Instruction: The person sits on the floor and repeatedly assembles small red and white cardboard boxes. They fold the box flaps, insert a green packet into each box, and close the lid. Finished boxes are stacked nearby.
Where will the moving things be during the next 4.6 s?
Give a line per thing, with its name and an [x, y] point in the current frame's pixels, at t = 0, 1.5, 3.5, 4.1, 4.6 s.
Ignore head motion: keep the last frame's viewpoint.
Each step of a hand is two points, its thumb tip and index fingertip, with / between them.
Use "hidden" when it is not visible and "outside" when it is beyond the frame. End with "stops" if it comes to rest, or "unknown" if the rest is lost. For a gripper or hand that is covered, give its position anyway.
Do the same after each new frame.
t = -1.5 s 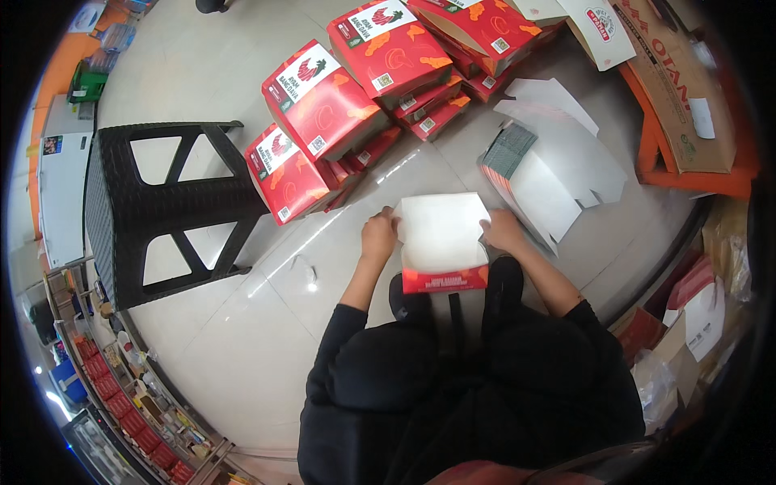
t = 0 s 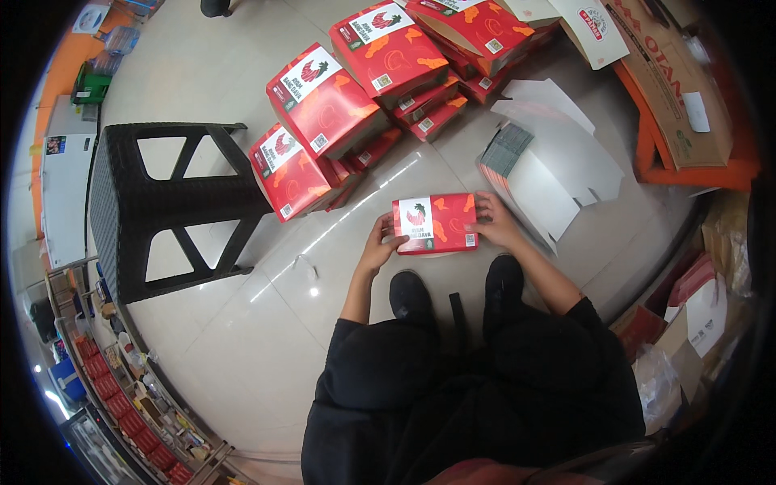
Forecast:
red and white cardboard food box: [434, 223] [273, 176] stops
red and white cardboard food box: [550, 170] [535, 184] [392, 240] [392, 234] [401, 243]
left hand: [408, 239]/[396, 214] [473, 242]/[463, 195] [417, 231]/[417, 234] [429, 233]/[428, 241] [435, 231]/[433, 237]
right hand: [466, 227]/[474, 197] [480, 233]/[483, 225] [461, 240]/[458, 229] [454, 249]/[446, 241] [453, 241]/[450, 238]

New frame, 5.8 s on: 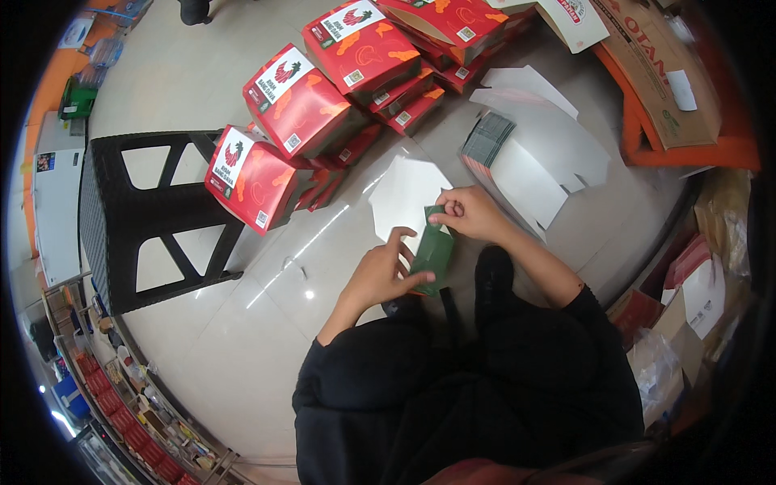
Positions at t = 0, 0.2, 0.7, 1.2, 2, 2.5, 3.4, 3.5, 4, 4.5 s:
red and white cardboard food box: [416, 221] [411, 213] [409, 210] [414, 206] [411, 207] [407, 223] [430, 244] [428, 244] [423, 238] [411, 226]
left hand: [431, 275]/[416, 245] [418, 281]/[410, 246] [412, 264]/[419, 238] [417, 256]/[418, 219] [415, 254]/[419, 213] [451, 286]/[467, 250] [401, 215]/[400, 209] [399, 213]/[395, 208] [386, 211]/[390, 194] [353, 216]/[350, 211]
right hand: [434, 222]/[439, 212] [431, 215]/[440, 211] [430, 224]/[428, 217] [443, 216]/[441, 208] [480, 206]/[468, 205] [437, 221]/[436, 202] [441, 206]/[440, 202] [440, 202]/[439, 194] [441, 201]/[440, 200] [458, 194]/[464, 191]

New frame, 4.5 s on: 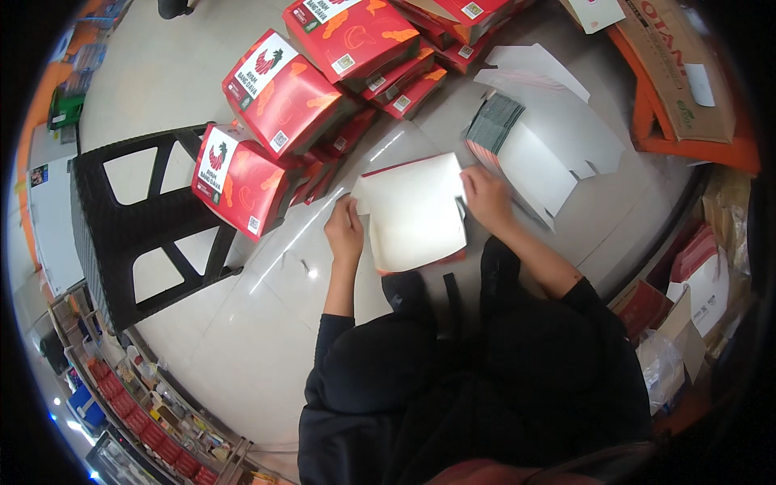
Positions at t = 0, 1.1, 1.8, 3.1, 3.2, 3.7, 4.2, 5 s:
red and white cardboard food box: [413, 216] [416, 200] [417, 202] [417, 206] [418, 205] [419, 205] [423, 204] [428, 219]
left hand: [352, 207]/[349, 202] [381, 227]/[373, 229] [384, 231]/[382, 224] [372, 215]/[373, 206] [373, 215]/[374, 206] [373, 215]/[374, 205] [377, 216]/[376, 204] [389, 219]/[389, 207]
right hand: [464, 181]/[469, 178] [466, 190]/[466, 180] [469, 193]/[458, 177] [454, 184]/[465, 169] [454, 183]/[462, 170] [454, 179]/[453, 175] [457, 178]/[457, 170] [454, 180]/[454, 179]

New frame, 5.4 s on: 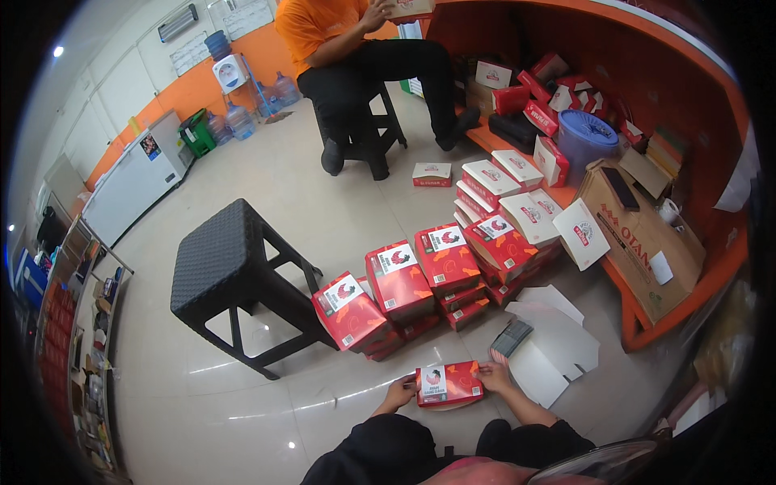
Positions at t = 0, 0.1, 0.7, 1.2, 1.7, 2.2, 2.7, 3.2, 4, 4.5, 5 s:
red and white cardboard food box: [449, 384] [448, 383] [447, 383] [384, 385] [356, 377] stops
red and white cardboard food box: [548, 349] [548, 349] [548, 349] [548, 349] [548, 349] [552, 344] [563, 355] [502, 384] [475, 370] [477, 362] [450, 376]
left hand: [421, 387]/[417, 376] [419, 385]/[415, 372] [421, 381]/[414, 370] [361, 387]/[348, 371] [347, 365]/[321, 360] [382, 381]/[346, 362] [419, 386]/[408, 371] [461, 374]/[459, 363] [455, 372]/[453, 379] [442, 363]/[442, 365] [467, 384]/[465, 377]
right hand: [473, 374]/[476, 368] [473, 373]/[477, 368] [473, 373]/[476, 365] [479, 376]/[482, 365] [509, 360]/[519, 352] [515, 352]/[517, 352] [538, 353]/[539, 360] [485, 385]/[488, 375] [489, 375]/[484, 366] [489, 365]/[489, 356] [469, 374]/[464, 376]

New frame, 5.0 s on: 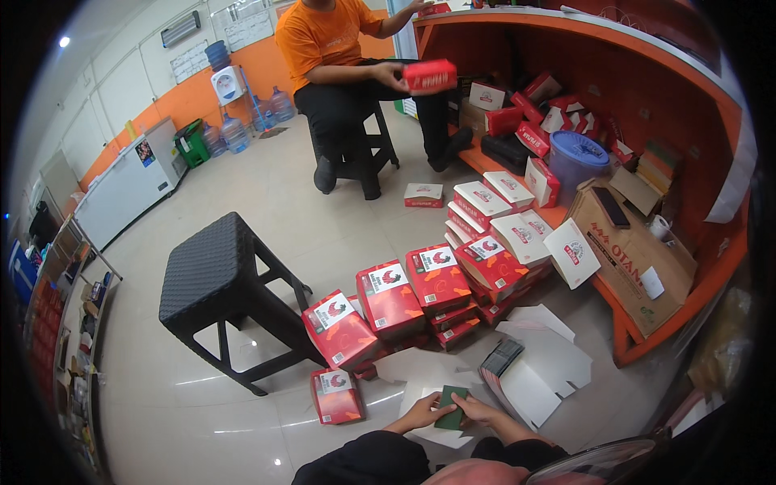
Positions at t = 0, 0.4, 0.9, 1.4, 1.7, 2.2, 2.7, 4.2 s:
red and white cardboard food box: [434, 398] [413, 390] [410, 390] [415, 395] [416, 393] [414, 396] [409, 397] [451, 389]
left hand: [452, 406]/[449, 398] [435, 394]/[442, 395] [431, 393]/[437, 389] [424, 390]/[429, 386] [426, 387]/[427, 382] [435, 390]/[436, 389] [434, 391]/[434, 392] [433, 428]/[444, 391]
right hand: [453, 396]/[448, 398] [466, 388]/[449, 390] [466, 404]/[455, 388] [448, 413]/[464, 387] [461, 399]/[462, 389] [459, 402]/[452, 390] [452, 408]/[451, 401] [460, 393]/[460, 387]

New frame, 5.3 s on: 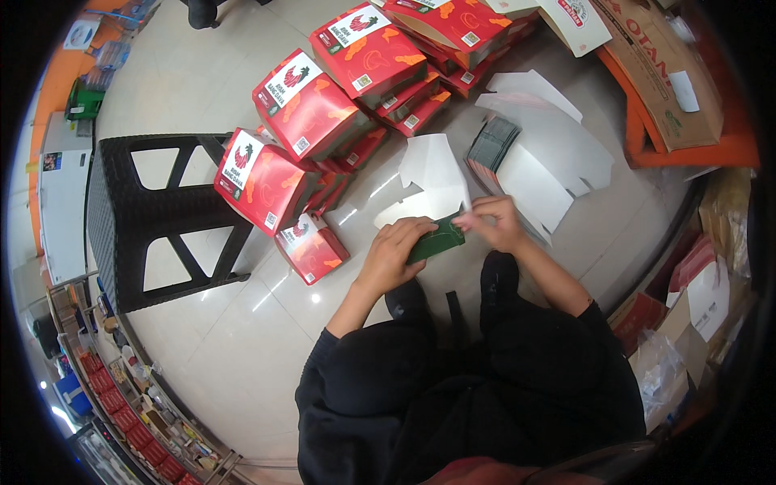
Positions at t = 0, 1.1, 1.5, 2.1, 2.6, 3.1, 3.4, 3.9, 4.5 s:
red and white cardboard food box: [427, 206] [446, 257] [432, 242] [437, 241] [423, 224] [429, 223] [436, 227] [436, 230] [430, 235]
left hand: [420, 260]/[433, 228] [412, 220]/[409, 202] [397, 206]/[390, 197] [399, 214]/[396, 201] [366, 230]/[365, 221] [395, 240]/[392, 230] [394, 250]/[394, 238] [405, 229]/[401, 220] [400, 231]/[394, 221]
right hand: [464, 219]/[462, 219] [455, 219]/[463, 224] [445, 197]/[444, 185] [450, 205]/[446, 199] [480, 203]/[477, 195] [469, 224]/[467, 199] [477, 247]/[468, 209] [466, 223]/[472, 208] [462, 227]/[465, 212]

